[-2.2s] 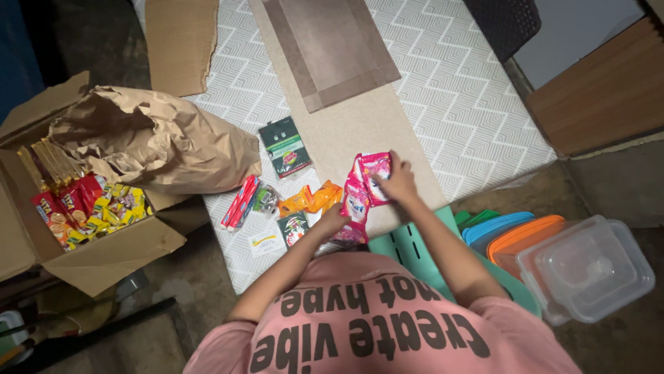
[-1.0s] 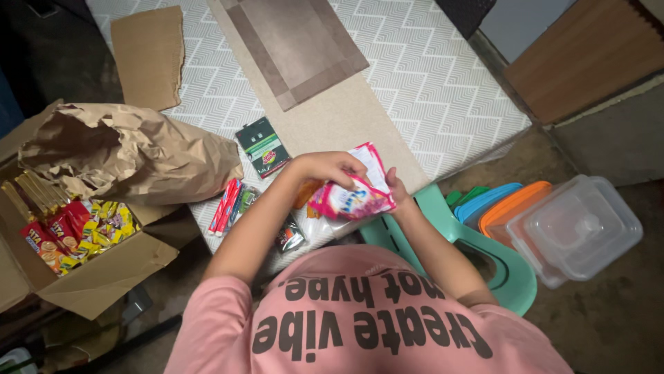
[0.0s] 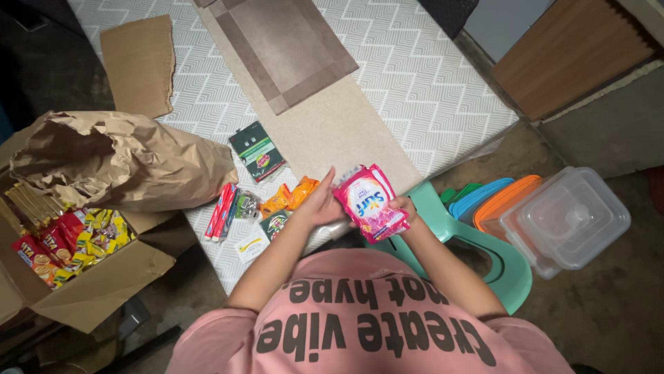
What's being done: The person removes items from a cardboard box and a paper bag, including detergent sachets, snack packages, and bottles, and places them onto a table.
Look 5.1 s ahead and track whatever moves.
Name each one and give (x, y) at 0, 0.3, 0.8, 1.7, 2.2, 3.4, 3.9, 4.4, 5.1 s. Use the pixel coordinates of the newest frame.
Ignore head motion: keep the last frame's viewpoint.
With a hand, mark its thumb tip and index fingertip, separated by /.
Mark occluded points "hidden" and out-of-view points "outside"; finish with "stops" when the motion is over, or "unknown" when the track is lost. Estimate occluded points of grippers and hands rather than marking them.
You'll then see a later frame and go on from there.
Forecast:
pink Surf detergent sachet strip: (369, 203) (362, 190) (357, 200) (341, 185) (338, 179) (357, 190) stops
pink Surf detergent sachet strip: hidden hidden hidden hidden (126, 166) (110, 155) hidden hidden (66, 149)
brown paper bag: (122, 162) (122, 162) (122, 162) (122, 162) (122, 162) (132, 153) (122, 157) (106, 154) (121, 168)
left hand: (332, 173)/(358, 187) (338, 158)/(339, 148) (341, 218)/(359, 187) (329, 199)/(345, 206) (273, 218)/(284, 211) (117, 170)/(121, 170) (212, 156)/(217, 160) (190, 152)/(198, 155) (51, 134)/(59, 121)
right hand: (393, 205)/(355, 189) (388, 198)/(351, 192) (379, 181)/(343, 185) (325, 204)/(346, 173) (315, 202)/(331, 175) (127, 202)/(121, 196) (97, 199)/(91, 193) (61, 176)/(49, 154) (58, 180)/(77, 113)

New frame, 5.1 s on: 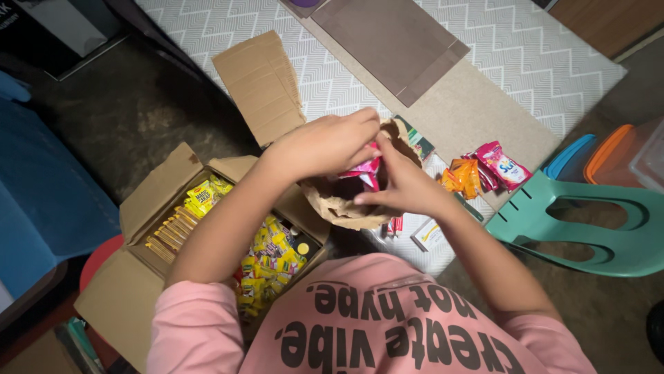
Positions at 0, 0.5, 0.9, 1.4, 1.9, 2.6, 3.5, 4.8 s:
pink Surf detergent sachet strip: (363, 166) (400, 137) (428, 142) (475, 145) (582, 175) (501, 203) (622, 219) (571, 227)
brown paper bag: (358, 182) (363, 168) stops
left hand: (372, 151)/(366, 138) (380, 146)/(375, 114) (370, 184)/(368, 173) (405, 178)/(420, 119) (444, 211)/(470, 160) (449, 213)/(467, 186) (585, 241)/(635, 194) (532, 217)/(548, 190)
right hand: (358, 200)/(372, 127) (405, 139)/(419, 100) (438, 133)/(461, 99) (534, 124)/(505, 95) outside (515, 174)/(505, 143) (619, 195)/(624, 174) (561, 213)/(570, 177)

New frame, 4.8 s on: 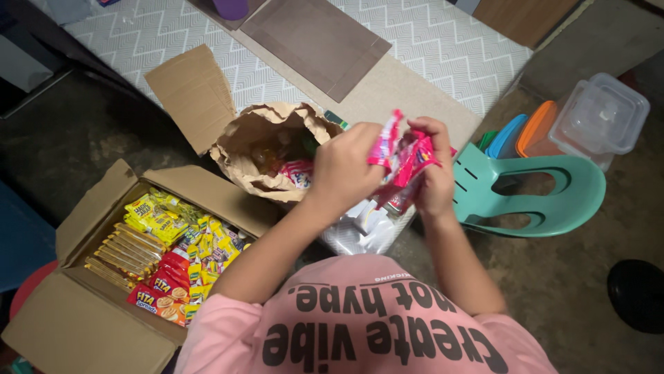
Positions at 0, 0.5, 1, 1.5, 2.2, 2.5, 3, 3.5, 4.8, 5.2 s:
pink Surf detergent sachet strip: (403, 158) (414, 175) (418, 209) (397, 217) (442, 115) (429, 118) stops
brown paper bag: (272, 149) (272, 149) (272, 149) (272, 149) (272, 149) (272, 149) (272, 149) (272, 149) (263, 149) (256, 148)
left hand: (378, 156)/(383, 130) (395, 178)/(405, 145) (411, 198)/(414, 180) (413, 220)/(398, 189) (446, 116)/(433, 110) (437, 123)/(423, 117) (416, 130)/(417, 121) (257, 138)/(257, 127) (294, 156)/(292, 151) (293, 158)/(292, 155)
right hand: (415, 156)/(415, 122) (440, 149)/(429, 129) (436, 181)/(427, 169) (408, 198)/(411, 185) (466, 111)/(457, 110) (441, 114)/(442, 108) (442, 131)/(462, 103) (346, 139)/(342, 121) (300, 182)/(293, 179) (297, 178)/(289, 170)

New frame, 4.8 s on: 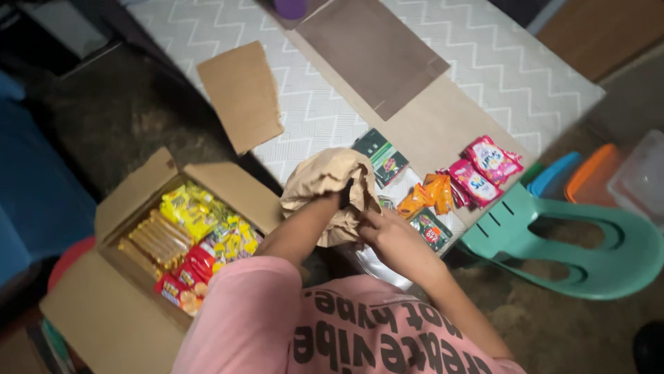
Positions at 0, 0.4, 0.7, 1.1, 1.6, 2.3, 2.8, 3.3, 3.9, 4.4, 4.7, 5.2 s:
pink Surf detergent sachet strip: hidden hidden (341, 181) (316, 155) (360, 168) (429, 210) (471, 252) (544, 297) (529, 287) (522, 278) (486, 255) (478, 245)
brown paper bag: (330, 194) (325, 193) (321, 192) (317, 198) (325, 189) stops
left hand: (348, 187)/(346, 182) (347, 191)/(346, 188) (325, 191)/(325, 187) (280, 170)/(292, 159) (327, 212)/(333, 180) (342, 244)/(389, 220) (420, 251)/(421, 253) (507, 291)/(517, 250) (547, 267)/(517, 248) (507, 265)/(532, 230) (483, 245)/(462, 240) (486, 245)/(472, 261)
right hand: (370, 242)/(363, 238) (369, 239)/(362, 229) (360, 237)/(357, 222) (339, 203)/(352, 161) (328, 184)/(356, 149) (538, 187)/(463, 146) (563, 230)/(533, 214) (648, 302)/(597, 260) (565, 296)/(543, 266) (539, 291)/(524, 257) (517, 294)/(490, 265) (522, 249)/(490, 232)

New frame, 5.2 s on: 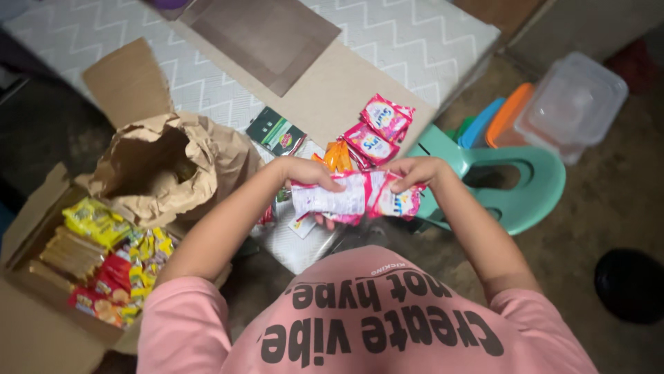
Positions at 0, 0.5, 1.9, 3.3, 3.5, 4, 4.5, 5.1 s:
pink Surf detergent sachet strip: (358, 196) (346, 148) (344, 138) (378, 138) (378, 145) (383, 153) (354, 142) (374, 131)
left hand: (342, 191)/(341, 210) (353, 128)/(362, 143) (364, 138)/(334, 127) (401, 153)/(364, 117) (392, 149)/(364, 126) (364, 134)/(382, 128) (328, 119)/(328, 114) (356, 126)/(354, 124)
right hand: (394, 191)/(370, 182) (385, 119)/(372, 121) (369, 166)/(367, 144) (388, 125)/(391, 111) (394, 119)/(388, 113) (396, 121)/(388, 102) (405, 163)/(392, 160) (398, 122)/(394, 122)

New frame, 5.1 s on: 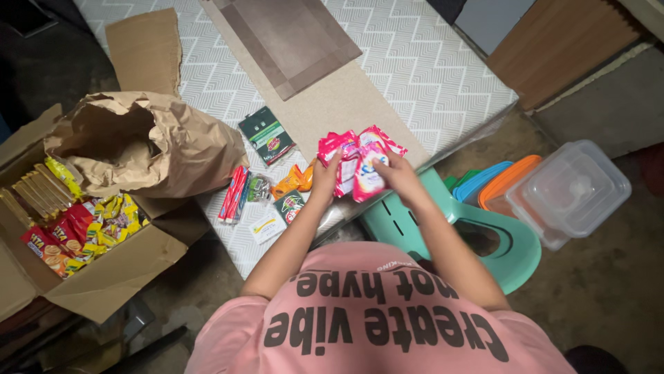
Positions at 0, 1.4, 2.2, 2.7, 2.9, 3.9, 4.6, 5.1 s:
pink Surf detergent sachet strip: (355, 163) (359, 157) (367, 154) stops
brown paper bag: (145, 143) (145, 143) (145, 143) (159, 142) (150, 152) (101, 129) (17, 126) (87, 111)
twin pack of yellow bottles: hidden hidden hidden hidden hidden hidden (82, 120) (257, 130)
left hand: (337, 154)/(337, 151) (339, 139)/(357, 141) (225, 164)/(230, 152) (135, 211)/(153, 181) (129, 204)/(144, 197) (214, 142)/(216, 143) (15, 111)/(6, 82) (82, 132)/(84, 122)
right hand: (373, 163)/(372, 161) (353, 157)/(359, 124) (307, 160)/(310, 129) (172, 163)/(158, 152) (181, 173)/(180, 173) (164, 161)/(152, 149) (121, 162)/(143, 104) (248, 150)/(273, 145)

